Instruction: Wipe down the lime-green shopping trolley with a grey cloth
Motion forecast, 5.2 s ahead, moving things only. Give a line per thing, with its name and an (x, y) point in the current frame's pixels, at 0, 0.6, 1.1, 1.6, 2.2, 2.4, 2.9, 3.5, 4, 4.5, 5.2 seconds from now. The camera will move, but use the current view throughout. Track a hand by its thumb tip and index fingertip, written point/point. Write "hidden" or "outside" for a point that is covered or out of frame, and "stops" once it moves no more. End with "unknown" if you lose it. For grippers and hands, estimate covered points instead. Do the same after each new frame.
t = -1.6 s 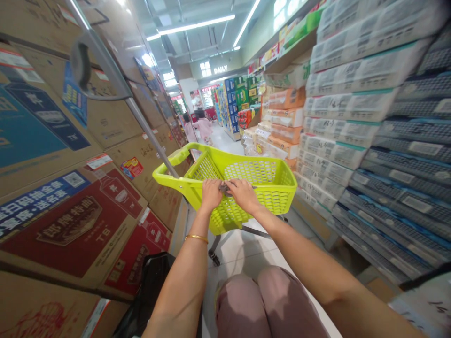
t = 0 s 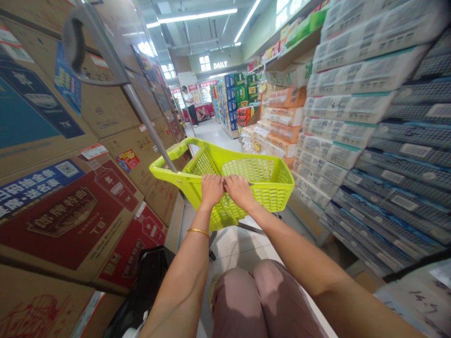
lime-green shopping trolley: (224, 176) (224, 178) (214, 179) (215, 182) (214, 183) (215, 183) (216, 183) stops
grey cloth: (226, 186) (236, 188) (224, 191) (246, 194) (234, 193) (244, 193) (233, 193) (259, 190) (251, 192) (247, 189) (254, 192)
left hand: (223, 179)/(222, 185) (220, 179)/(219, 185) (221, 185)/(223, 192) (228, 187)/(228, 191) (229, 188)/(229, 192) (230, 188)/(230, 193) (231, 188)/(232, 193) (232, 188)/(234, 193) (233, 187)/(233, 193) (246, 189)/(247, 193) (247, 188)/(248, 193)
right hand: (225, 185)/(225, 181) (239, 188)/(238, 183) (225, 191)/(224, 190) (251, 193)/(250, 189) (238, 193)/(237, 189) (249, 193)/(249, 189) (234, 193)/(233, 190) (235, 191)/(235, 191) (254, 192)/(252, 187) (247, 191)/(246, 190) (257, 193)/(255, 189)

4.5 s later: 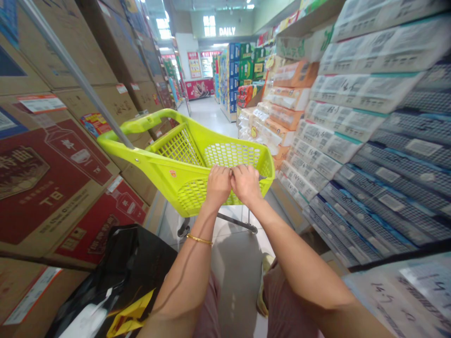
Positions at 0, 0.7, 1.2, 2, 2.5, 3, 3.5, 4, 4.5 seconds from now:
lime-green shopping trolley: (199, 163) (202, 165) (201, 165) (201, 164) (210, 161) (207, 161) stops
grey cloth: (233, 174) (240, 177) (247, 178) (248, 179) (238, 179) (238, 180) (239, 179) (246, 182) (236, 177)
right hand: (232, 176)/(231, 174) (243, 179)/(242, 174) (251, 179)/(249, 174) (250, 180)/(248, 174) (243, 180)/(242, 177) (239, 183)/(237, 175) (239, 181)/(239, 176) (248, 184)/(246, 178) (235, 179)/(236, 177)

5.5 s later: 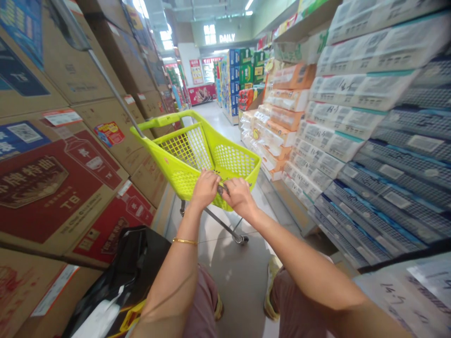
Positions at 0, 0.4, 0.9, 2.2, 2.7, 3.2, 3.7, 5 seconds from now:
lime-green shopping trolley: (203, 159) (201, 160) (204, 161) (220, 158) stops
grey cloth: (222, 189) (224, 193) (235, 191) (227, 191) (234, 190) (238, 190) (224, 192) (236, 188)
right hand: (223, 190)/(224, 188) (222, 196)/(219, 189) (236, 188)/(234, 184) (225, 193)/(225, 186) (232, 190)/(232, 186) (238, 188)/(238, 182) (221, 191)/(222, 191) (237, 186)/(237, 181)

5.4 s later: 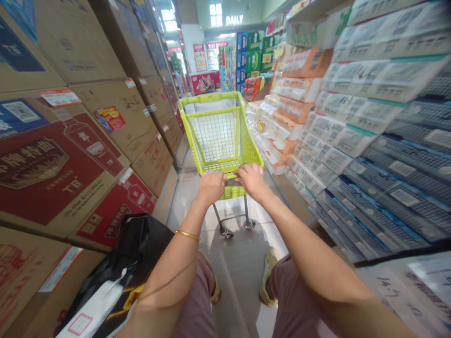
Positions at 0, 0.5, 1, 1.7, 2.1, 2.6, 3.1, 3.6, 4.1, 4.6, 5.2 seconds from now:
right hand: (235, 179)/(234, 175) (239, 178)/(238, 173) (228, 182)/(227, 177) (237, 178)/(236, 173) (229, 181)/(228, 175) (227, 182)/(227, 176) (241, 176)/(240, 170) (238, 179)/(234, 171) (240, 178)/(238, 174) (234, 186)/(231, 184) (235, 187)/(228, 184)

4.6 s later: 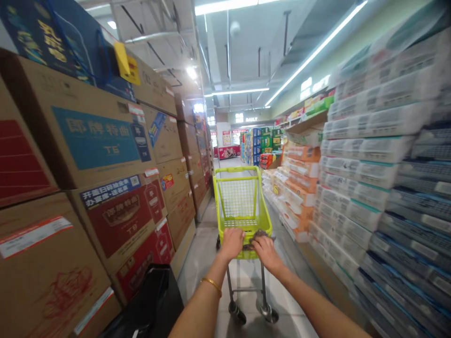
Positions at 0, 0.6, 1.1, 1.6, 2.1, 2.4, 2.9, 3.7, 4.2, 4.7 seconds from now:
grey cloth: (256, 238) (253, 241) (252, 248) (248, 253) (246, 241) (246, 250) (249, 239) (246, 239) (244, 249) (247, 260)
right hand: (255, 247)/(251, 244) (255, 248)/(249, 243) (257, 253)/(251, 251) (253, 256)/(249, 255) (252, 245)/(247, 243) (252, 253)/(250, 252) (253, 244)/(248, 240) (249, 245)/(246, 242) (248, 250)/(246, 249) (250, 260)/(250, 261)

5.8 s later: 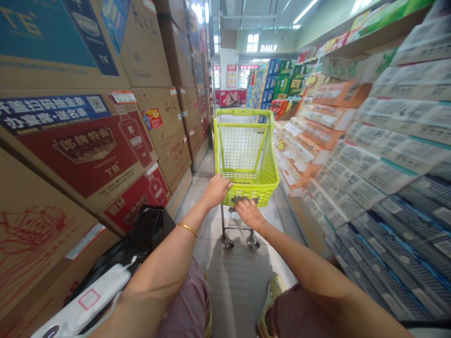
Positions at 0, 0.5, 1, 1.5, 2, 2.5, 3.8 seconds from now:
grey cloth: (237, 201) (233, 195) (234, 199) (234, 199) (239, 192) (236, 205) (238, 203)
left hand: (231, 184)/(231, 187) (233, 185)/(233, 188) (236, 185)/(236, 187) (238, 186)/(238, 188) stops
right hand: (236, 208)/(236, 208) (235, 197)/(233, 196) (238, 202)/(236, 201) (239, 203)/(236, 203) (241, 196)/(239, 193) (238, 210)/(237, 210) (239, 202)/(237, 201)

